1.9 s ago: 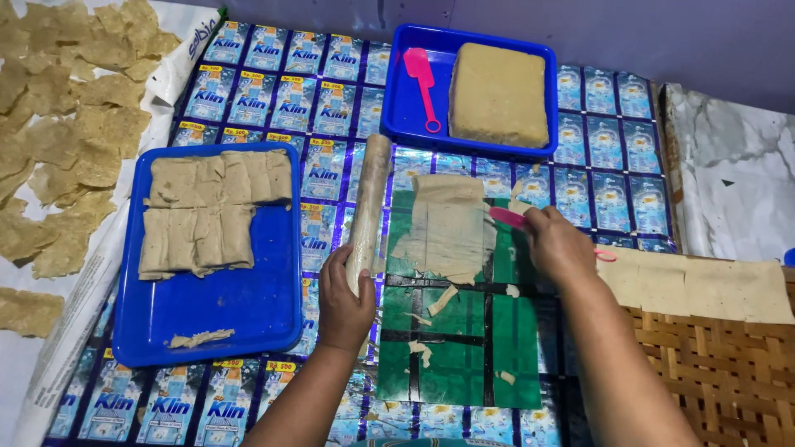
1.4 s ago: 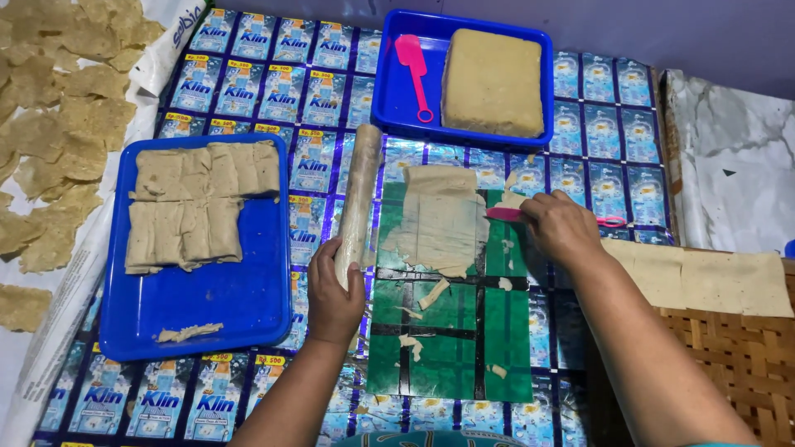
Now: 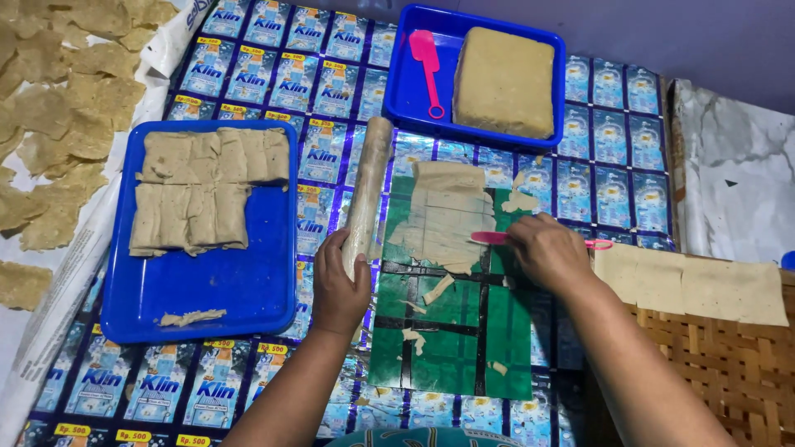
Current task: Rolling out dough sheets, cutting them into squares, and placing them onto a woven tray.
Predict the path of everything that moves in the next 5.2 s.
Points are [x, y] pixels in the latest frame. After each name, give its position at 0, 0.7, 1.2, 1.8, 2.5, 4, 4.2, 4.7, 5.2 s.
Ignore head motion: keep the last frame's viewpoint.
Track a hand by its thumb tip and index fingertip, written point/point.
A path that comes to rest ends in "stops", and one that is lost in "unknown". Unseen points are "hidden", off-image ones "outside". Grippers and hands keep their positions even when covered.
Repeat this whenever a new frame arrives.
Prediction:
pink spatula: [534, 241] [538, 253] [476, 246] [549, 303] [541, 251] [523, 278] [534, 280] [491, 261] [522, 275]
left hand: [359, 258]/[348, 233] [360, 259]/[349, 234] [360, 258]/[350, 233] [361, 258]/[351, 233] [361, 261]/[352, 236] [384, 259]/[387, 236] [440, 242]/[447, 226] [411, 200]/[443, 216] [452, 230]/[435, 212]
right hand: [516, 244]/[514, 245] [519, 255]/[522, 256] [464, 259]/[472, 250] [528, 282]/[513, 265] [524, 238]/[530, 241] [494, 255]/[499, 267] [480, 253]/[485, 267] [454, 267]/[456, 257] [486, 274]/[492, 277]

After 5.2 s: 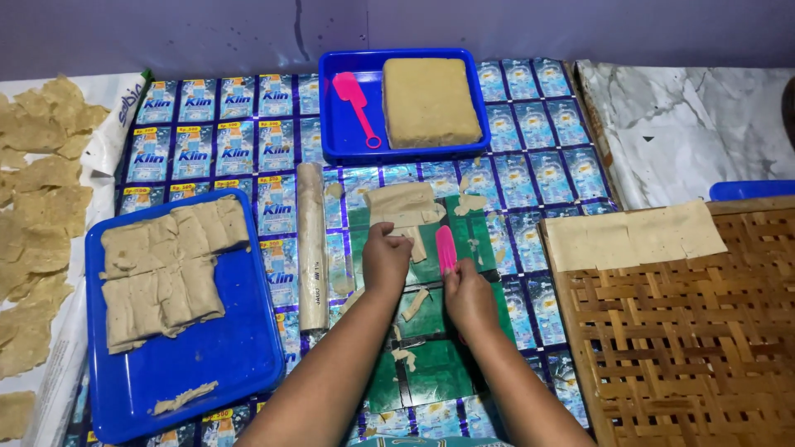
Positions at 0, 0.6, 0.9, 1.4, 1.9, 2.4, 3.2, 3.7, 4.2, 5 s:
cut dough square: [411, 243] [402, 242] [401, 239] [399, 239] [403, 239] [407, 235] [378, 242] [457, 266] [551, 306] [733, 235]
left hand: [410, 242]/[390, 229] [382, 240]/[379, 227] [380, 241]/[379, 231] [376, 245]/[375, 235] [385, 248]/[390, 237] [398, 227]/[404, 249] [373, 235]/[378, 228] [429, 256]/[436, 247] [537, 283]/[546, 279] [530, 327]/[534, 298]
right hand: [449, 274]/[456, 276] [455, 273]/[466, 263] [415, 265]/[420, 260] [402, 252]/[413, 253] [406, 253]/[415, 253] [401, 256]/[410, 253] [418, 263]/[421, 263] [506, 263]/[485, 260] [604, 315]/[592, 304] [778, 230]/[777, 219]

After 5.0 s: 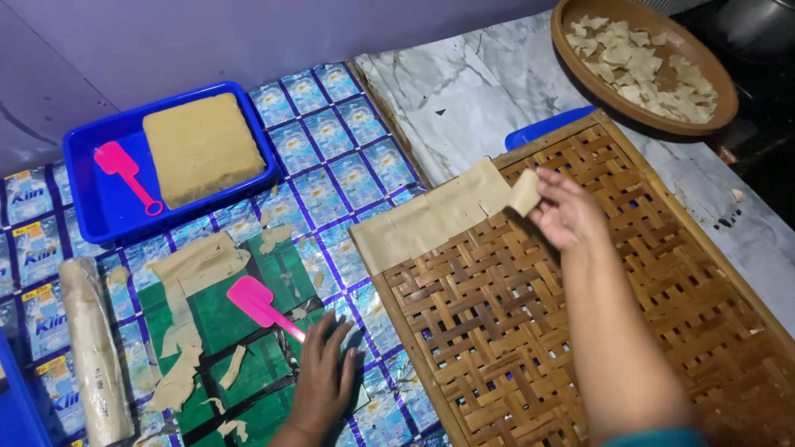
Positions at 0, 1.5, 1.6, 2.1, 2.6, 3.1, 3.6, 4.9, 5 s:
cut dough square: [525, 191] [525, 165] [524, 160] [520, 161] [520, 167] [521, 167] [527, 161] [518, 166] [518, 166]
right hand: [542, 182]/[541, 171] [545, 163]/[546, 162] [544, 151]/[546, 151] [541, 168]/[546, 161] [543, 177]/[547, 171] [549, 181]/[546, 177] [550, 162]/[553, 154] [542, 173]/[542, 167] [543, 173]/[541, 166]

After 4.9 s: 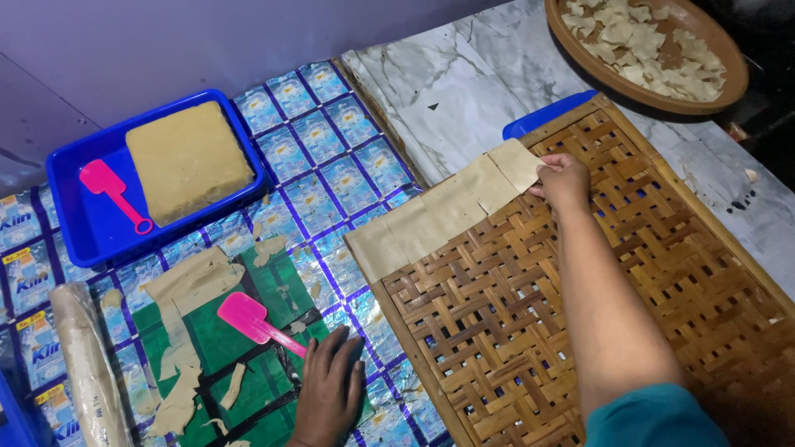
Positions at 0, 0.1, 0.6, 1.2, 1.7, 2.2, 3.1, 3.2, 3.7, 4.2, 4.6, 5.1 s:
pink spatula: [271, 333] [271, 333] [271, 333] [271, 333] [271, 333] [271, 333] [270, 356] [277, 353] [220, 361] [269, 347] [290, 422] [304, 320]
cut dough square: [515, 164] [516, 164] [519, 165] [516, 168] [520, 168] [521, 168] [503, 198] stops
ragged dough offcut: [178, 396] [178, 396] [178, 396] [178, 396] [178, 396] [178, 396] [178, 396] [178, 396] [178, 396] [162, 400] [182, 406] [183, 345]
left hand: [361, 366]/[357, 338] [361, 366]/[357, 338] [362, 365]/[357, 338] [361, 365]/[358, 338] [361, 367]/[357, 338] [358, 368]/[354, 340] [211, 425]/[201, 402] [196, 435]/[161, 415] [190, 442]/[161, 419] [186, 423]/[167, 400] [214, 427]/[204, 400] [192, 352]/[191, 333]
right hand: [541, 170]/[541, 163] [541, 170]/[540, 163] [555, 182]/[551, 173] [548, 178]/[549, 174] [551, 176]/[549, 176] [533, 201]/[526, 202] [301, 361]/[305, 347] [306, 353]/[307, 345] [238, 364]/[226, 353] [301, 351]/[285, 333] [320, 422]/[315, 433] [335, 337]/[327, 312]

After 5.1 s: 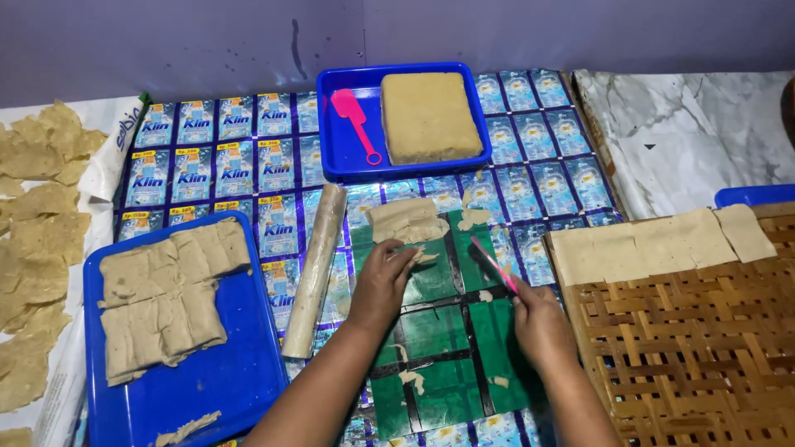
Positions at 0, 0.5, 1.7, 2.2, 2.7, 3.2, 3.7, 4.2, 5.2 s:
plastic-wrapped rolling pin: [316, 269] [316, 269] [309, 266] [403, 259] [406, 238] [404, 238] [405, 238] [400, 253] [406, 277]
pink spatula: [504, 277] [512, 259] stops
rolled dough sheet: [405, 221] [413, 221] [405, 236] [406, 256] stops
left hand: [411, 266]/[416, 251] [385, 216]/[387, 191] [341, 258]/[333, 227] [402, 283]/[402, 239] [372, 224]/[359, 228] [361, 220]/[358, 228] [362, 223]/[357, 231] [357, 244]/[351, 246] [369, 278]/[358, 257]
right hand: [519, 303]/[513, 280] [460, 226]/[451, 213] [452, 254]/[425, 248] [424, 240]/[443, 224] [434, 208]/[445, 214] [437, 204]/[445, 218] [438, 207]/[444, 222] [432, 223]/[442, 232] [434, 259]/[443, 228]

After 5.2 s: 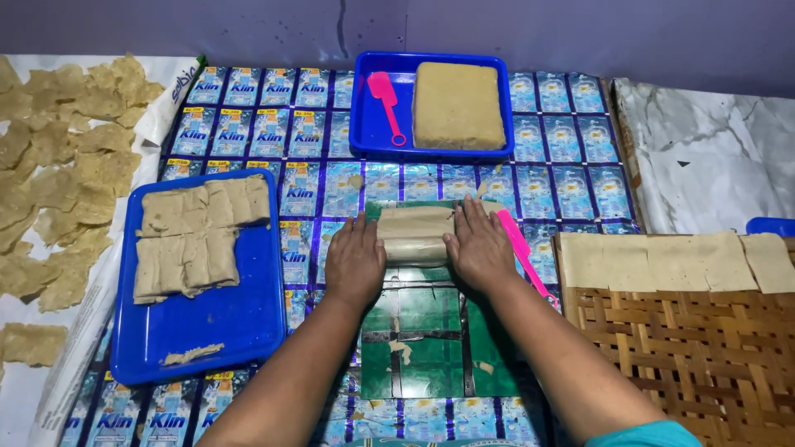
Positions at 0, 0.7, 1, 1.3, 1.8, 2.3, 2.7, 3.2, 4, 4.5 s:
plastic-wrapped rolling pin: [416, 251] [410, 250] [414, 221] [414, 221] [416, 236] [420, 246] [416, 260] [416, 268] [417, 244] [415, 271]
left hand: [380, 243]/[373, 224] [371, 227]/[365, 206] [373, 187]/[367, 170] [371, 190]/[367, 166] [377, 223]/[370, 203] [375, 208]/[367, 181] [371, 237]/[367, 211] [375, 243]/[370, 221] [371, 208]/[365, 185] [376, 271]/[366, 236]
right hand: [445, 235]/[458, 208] [440, 224]/[442, 194] [444, 181]/[448, 150] [441, 184]/[451, 154] [442, 219]/[453, 196] [446, 200]/[461, 177] [444, 229]/[454, 207] [449, 240]/[454, 213] [444, 205]/[452, 180] [454, 258]/[460, 223]

